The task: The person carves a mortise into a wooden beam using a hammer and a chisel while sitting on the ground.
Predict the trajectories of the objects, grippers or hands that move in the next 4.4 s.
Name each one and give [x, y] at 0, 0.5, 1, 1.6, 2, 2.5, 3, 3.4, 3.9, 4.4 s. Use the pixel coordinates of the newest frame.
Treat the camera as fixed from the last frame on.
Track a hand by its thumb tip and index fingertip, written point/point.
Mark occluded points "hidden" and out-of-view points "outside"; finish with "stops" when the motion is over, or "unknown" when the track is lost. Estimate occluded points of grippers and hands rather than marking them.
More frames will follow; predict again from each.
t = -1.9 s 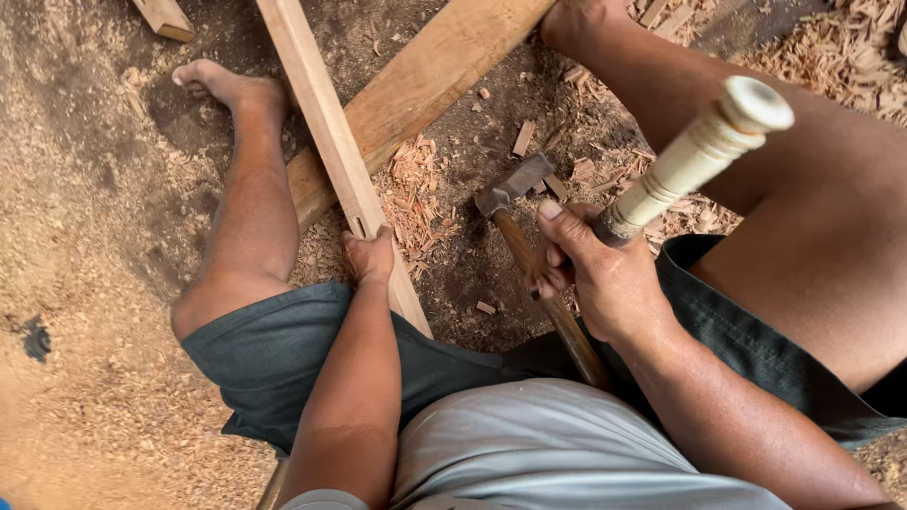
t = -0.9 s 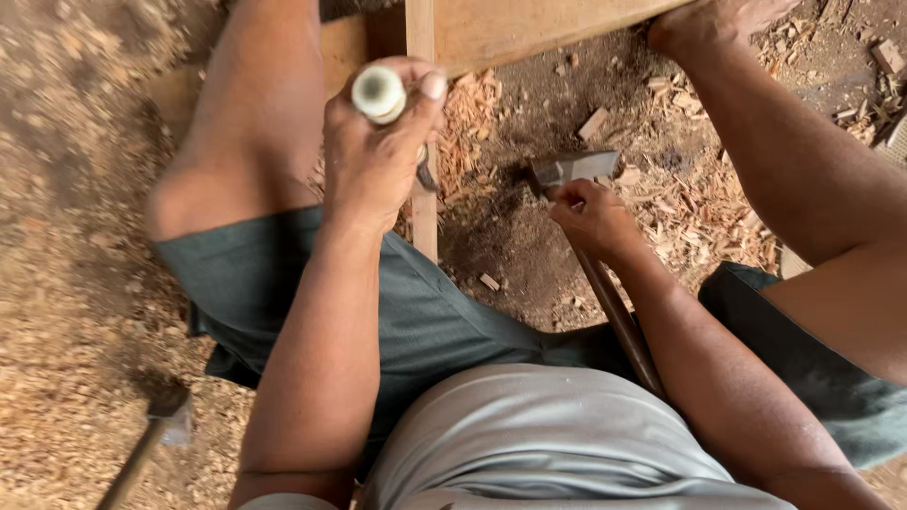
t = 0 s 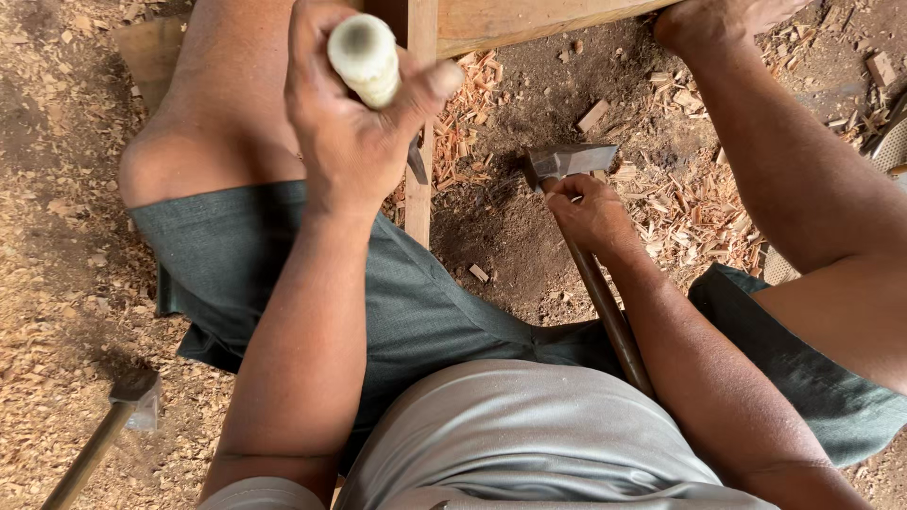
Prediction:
chisel with white handle: [385, 99] [375, 100] [402, 94] [464, 79] [407, 53] [399, 57] [386, 71] [423, 101] [427, 128] [432, 128]
adze-style hammer with wooden handle: [580, 244] [580, 244] [580, 244] [580, 244] [580, 244] [577, 243] [576, 240] [606, 213] [572, 213] [569, 226]
left hand: [431, 69]/[390, 48] [424, 61]/[410, 95] [452, 46]/[438, 77] [518, 69]/[503, 64] [461, 20]/[446, 35] [453, 29]/[438, 54] [439, 39]/[428, 61] [476, 72]/[457, 92] [479, 120]/[472, 108] [487, 124]/[480, 123]
right hand: [553, 201]/[557, 201] [548, 202]/[555, 203] [547, 201]/[554, 201] [550, 197]/[556, 198] [552, 198]/[555, 199] [554, 200]/[559, 201] [546, 216]/[551, 217] [570, 192]/[572, 182] [570, 186]/[579, 174] [610, 195]/[595, 173]

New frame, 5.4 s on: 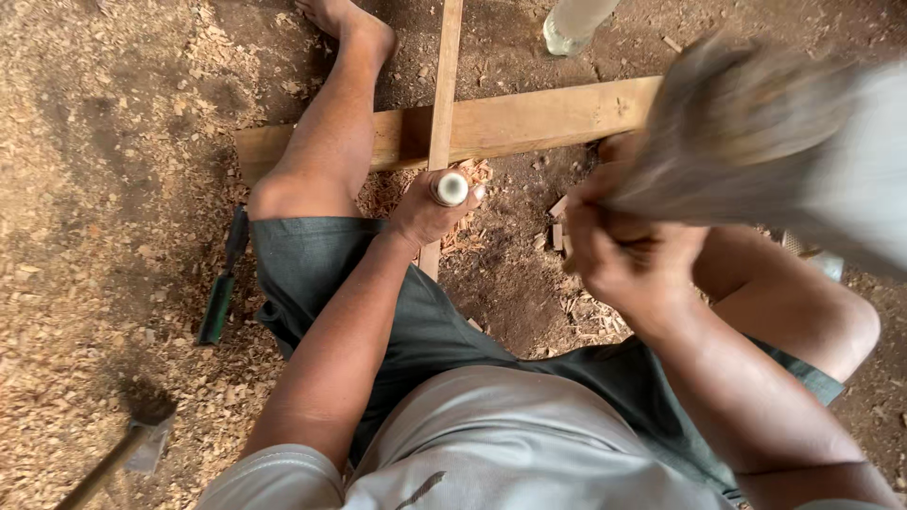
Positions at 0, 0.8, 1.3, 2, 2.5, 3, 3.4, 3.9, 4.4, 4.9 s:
chisel with white handle: [446, 193] [429, 207] [424, 162] [431, 162] [435, 162] [463, 166] [424, 158] [450, 172] [448, 179] [446, 185]
adze-style hammer with wooden handle: [659, 198] [541, 292] [539, 299] [540, 300] [539, 300] [538, 299] [538, 299] [545, 267] [546, 205] [640, 194]
left hand: [478, 195]/[470, 199] [488, 180]/[463, 187] [467, 139]/[440, 164] [472, 142]/[450, 172] [476, 146]/[451, 177] [504, 157]/[483, 176] [463, 143]/[441, 169] [490, 162]/[471, 173] [490, 178]/[482, 171] [487, 192]/[478, 191]
right hand: [572, 211]/[579, 198] [513, 287]/[518, 288] [515, 292]/[520, 293] [514, 292]/[518, 293] [514, 293]/[517, 294] [513, 293]/[517, 293] [514, 293]/[518, 292] [518, 260]/[523, 262] [560, 209]/[565, 205] [565, 202]/[569, 191]

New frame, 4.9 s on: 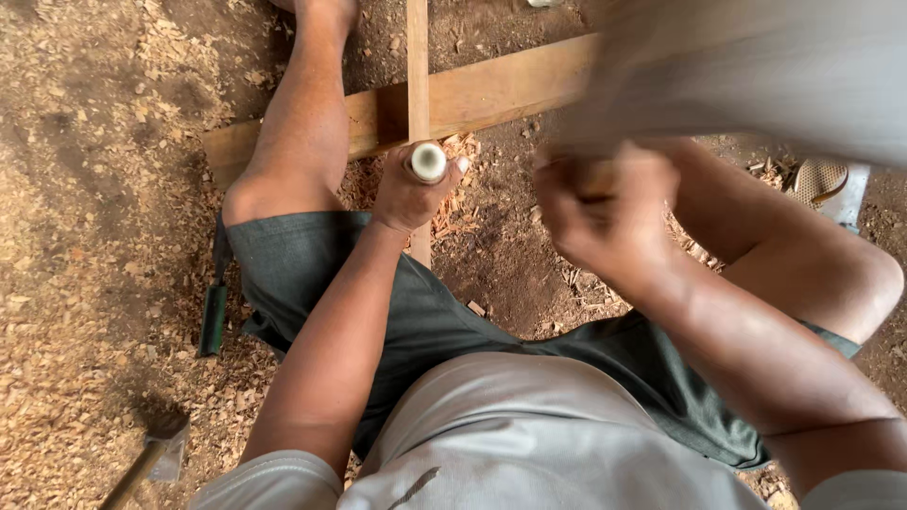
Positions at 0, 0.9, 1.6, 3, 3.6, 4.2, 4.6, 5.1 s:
chisel with white handle: [424, 167] [428, 172] [423, 190] [395, 141] [405, 141] [411, 138] [426, 135] [400, 137]
adze-style hammer with wooden handle: [616, 156] [571, 160] [510, 186] [534, 277] stops
left hand: [467, 169]/[458, 170] [459, 174]/[455, 175] [445, 194]/[447, 184] [438, 110]/[421, 138] [448, 117]/[427, 150] [451, 119]/[436, 151] [469, 123]/[457, 146] [444, 120]/[425, 150]
right hand: [541, 173]/[545, 160] [565, 194]/[570, 173] [535, 197]/[537, 197] [509, 278]/[514, 278] stops

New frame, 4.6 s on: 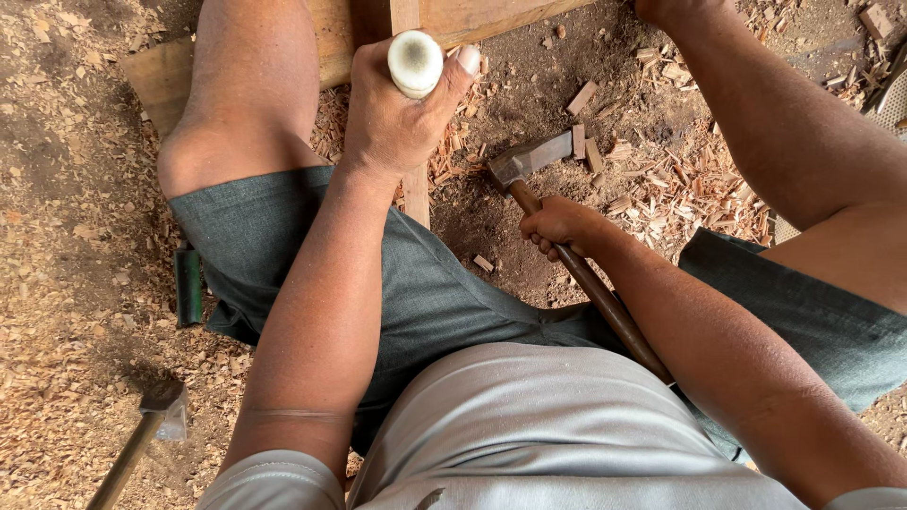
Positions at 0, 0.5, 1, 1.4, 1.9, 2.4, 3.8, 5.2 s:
chisel with white handle: [414, 78] [377, 82] [415, 86] [422, 86] [389, 85] [404, 86] [405, 118] [315, 231]
adze-style hammer with wooden handle: [548, 231] [549, 231] [548, 233] [549, 233] [550, 233] [561, 196] [614, 109] [563, 232]
left hand: [473, 58]/[457, 90] [438, 55]/[413, 97] [464, 67]/[445, 95] [470, 69]/[453, 91] [447, 63]/[431, 78] [459, 67]/[442, 85] [461, 117]/[449, 111] [491, 178]/[469, 162]
right hand: [524, 235]/[530, 234] [524, 235]/[530, 234] [524, 236]/[531, 234] [524, 235]/[530, 232] [524, 234]/[531, 233] [529, 200]/[531, 192] [591, 189]/[602, 137] [546, 239]/[551, 237]

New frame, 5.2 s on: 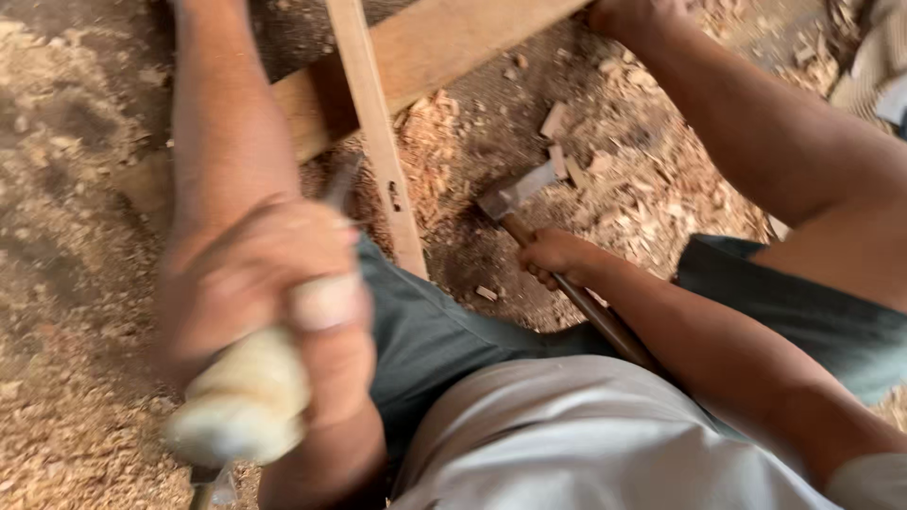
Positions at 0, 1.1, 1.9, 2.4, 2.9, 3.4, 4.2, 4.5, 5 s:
chisel with white handle: [276, 333] [493, 220] [452, 206] [438, 220] [423, 183] [277, 287] [311, 219] [315, 220] [353, 215]
adze-style hammer with wooden handle: [544, 258] [598, 310] [607, 226] [603, 204] [559, 225] [570, 278] [576, 281] [578, 283] [549, 208]
left hand: [432, 257]/[412, 244] [564, 219]/[547, 185] [515, 174]/[493, 179] [479, 181]/[466, 189] [463, 185]/[453, 185] [386, 213]/[359, 227] [320, 171]/[323, 201] [330, 173]/[334, 211] [396, 176]/[383, 211]
right hand: [528, 267]/[533, 263] [545, 272]/[550, 273] [568, 231]/[579, 210] [606, 235]/[630, 227] [560, 269]/[561, 241] [551, 286]/[558, 286] [549, 284]/[549, 283] [550, 286]/[549, 283] [506, 240]/[541, 176]

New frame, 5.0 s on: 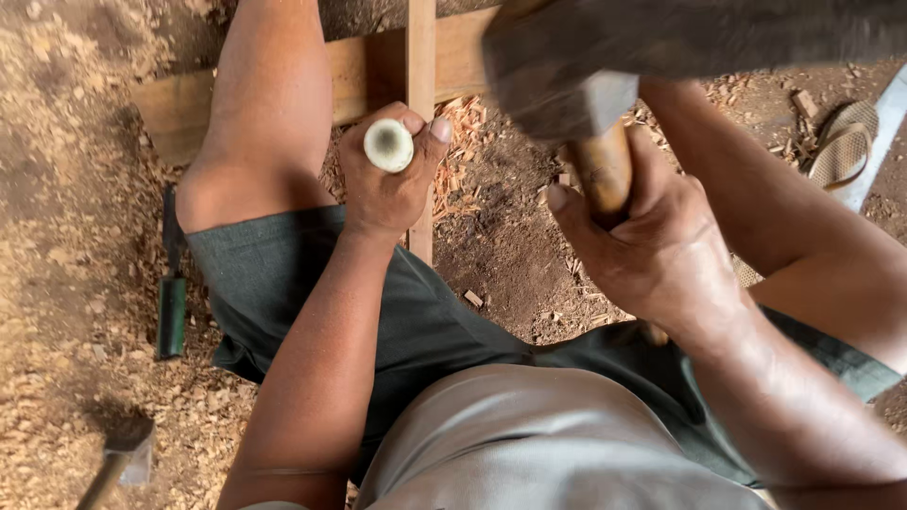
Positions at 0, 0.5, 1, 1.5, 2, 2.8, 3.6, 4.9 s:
chisel with white handle: [393, 152] [411, 160] [425, 167] [399, 159] [340, 139] [376, 150] [443, 148] [457, 206]
adze-style hammer with wooden handle: [605, 177] [537, 182] [553, 186] [539, 215] [551, 291] [549, 289] [639, 197] [557, 274]
left hand: [447, 122]/[422, 155] [469, 147]/[467, 130] [467, 154]/[466, 139] [453, 155]/[454, 133] [391, 112]/[371, 133] [419, 112]/[411, 146] [492, 129]/[465, 142] [501, 182]/[468, 199]
right hand: [557, 200]/[602, 147] [569, 202]/[578, 191] [575, 217]/[581, 206] [554, 247]/[550, 222] [528, 286]/[533, 286] [527, 292]/[528, 291] [596, 223]/[633, 193] [534, 277]/[539, 273]

